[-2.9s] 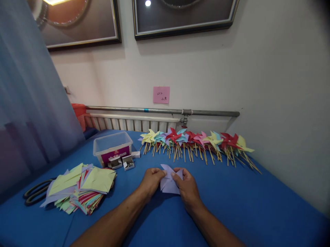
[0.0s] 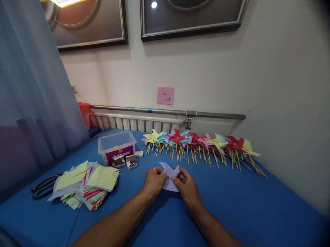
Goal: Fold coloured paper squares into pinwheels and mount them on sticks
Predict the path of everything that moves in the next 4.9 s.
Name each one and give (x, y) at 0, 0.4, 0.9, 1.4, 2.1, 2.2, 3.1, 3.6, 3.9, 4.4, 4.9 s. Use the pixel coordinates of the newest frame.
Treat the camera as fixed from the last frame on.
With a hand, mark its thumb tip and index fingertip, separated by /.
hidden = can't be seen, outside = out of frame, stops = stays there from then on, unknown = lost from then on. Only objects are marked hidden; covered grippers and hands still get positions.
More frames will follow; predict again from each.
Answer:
right hand: (171, 174)/(173, 167) (173, 172)/(172, 168) (172, 173)/(173, 174) (170, 174)/(173, 172) (170, 175)/(172, 171) (170, 176)/(172, 168) (170, 175)/(171, 182) (171, 177)/(171, 184) (171, 175)/(174, 177) (170, 174)/(173, 169) (173, 174)/(176, 170)

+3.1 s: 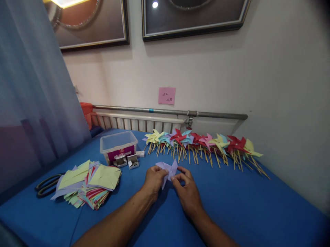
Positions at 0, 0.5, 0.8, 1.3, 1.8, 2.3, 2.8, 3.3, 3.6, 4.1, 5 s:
lavender paper pinwheel: (169, 172) (170, 171) (170, 171) (173, 177) stops
left hand: (169, 170)/(163, 173) (171, 171)/(166, 174) (170, 171)/(165, 174) (173, 176)/(168, 178) (172, 177)/(170, 179) (171, 176)/(169, 177) (138, 160)/(138, 163) (133, 161)/(135, 163) (132, 165)/(134, 167) (132, 165)/(133, 168) (133, 160)/(133, 162)
right hand: (172, 175)/(172, 182) (172, 176)/(173, 183) (172, 175)/(175, 177) (172, 174)/(175, 169) (175, 174)/(178, 170) (173, 175)/(175, 171) stops

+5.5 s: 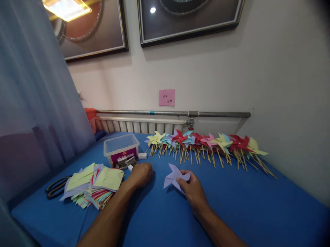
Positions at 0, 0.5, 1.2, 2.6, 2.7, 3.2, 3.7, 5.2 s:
small metal tack: hidden (151, 175) hidden (166, 173) hidden hidden hidden hidden
left hand: (149, 170)/(149, 172) (149, 171)/(149, 173) (149, 177)/(151, 179) (166, 172)/(167, 174) (172, 178)/(173, 179) (173, 178)/(173, 180) (172, 179)/(172, 181) (170, 180)/(171, 182)
right hand: (177, 176)/(179, 173) (177, 177)/(178, 173) (176, 177)/(178, 173) (177, 175)/(179, 172) (176, 175)/(179, 172) (176, 175)/(179, 172) (175, 176)/(177, 174) (174, 179)/(176, 179)

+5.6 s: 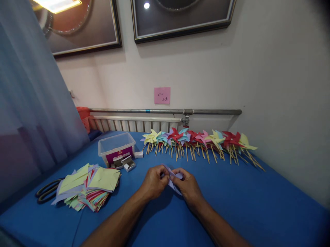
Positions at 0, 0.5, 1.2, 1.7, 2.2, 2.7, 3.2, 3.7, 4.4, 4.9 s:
left hand: (166, 177)/(168, 179) (166, 177)/(168, 178) (167, 177)/(168, 176) (169, 176)/(166, 176) (171, 177)/(169, 177) (171, 176)/(169, 177) (174, 177)/(173, 177) (175, 179)/(173, 180) (128, 136)/(128, 140) unknown

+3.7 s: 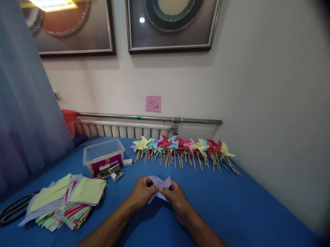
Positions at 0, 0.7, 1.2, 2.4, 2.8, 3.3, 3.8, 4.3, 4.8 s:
lavender paper pinwheel: (160, 187) (159, 186) (158, 190) (164, 179) (165, 181) (164, 181) (169, 180) (162, 183) (165, 179)
wooden stick: hidden hidden hidden (147, 174) (146, 174) (146, 175) (146, 173) (146, 176) (150, 180)
small metal tack: hidden (158, 186) (157, 190) (164, 179) (165, 180) (164, 180) hidden hidden hidden
left hand: (162, 188)/(160, 188) (117, 143)/(117, 148) unknown
right hand: (158, 187)/(159, 184) (158, 184)/(160, 184) (156, 188)/(159, 189) (164, 179)/(166, 177) (164, 179)/(165, 177) (163, 180)/(165, 178) (167, 179)/(168, 175) (161, 181)/(162, 177) (164, 178)/(166, 176)

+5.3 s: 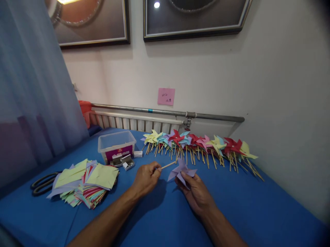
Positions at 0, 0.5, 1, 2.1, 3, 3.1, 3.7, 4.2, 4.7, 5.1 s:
lavender paper pinwheel: (181, 172) (179, 173) (180, 172) (178, 173) (180, 173) (180, 173) (182, 172) (183, 171) (158, 152) (165, 154)
wooden stick: (166, 167) (166, 171) (167, 174) (166, 176) (168, 177) (168, 177) (169, 179) (170, 182) (162, 174) (166, 176)
small metal tack: hidden hidden hidden hidden hidden hidden hidden hidden (158, 153) (165, 154)
left hand: (159, 169)/(161, 175) (161, 171)/(163, 178) (163, 173)/(164, 180) (163, 174)/(164, 181) (165, 176)/(166, 183) (165, 176)/(167, 183) (167, 178)/(168, 185) (167, 182)/(168, 188) (166, 171)/(161, 173) (170, 175)/(165, 177)
right hand: (181, 171)/(182, 170) (179, 171)/(181, 170) (178, 171)/(181, 170) (177, 172)/(180, 171) (178, 171)/(180, 170) (178, 171)/(181, 170) (181, 171)/(182, 171) (182, 170)/(184, 169) (176, 172)/(177, 173) (165, 185)/(169, 184)

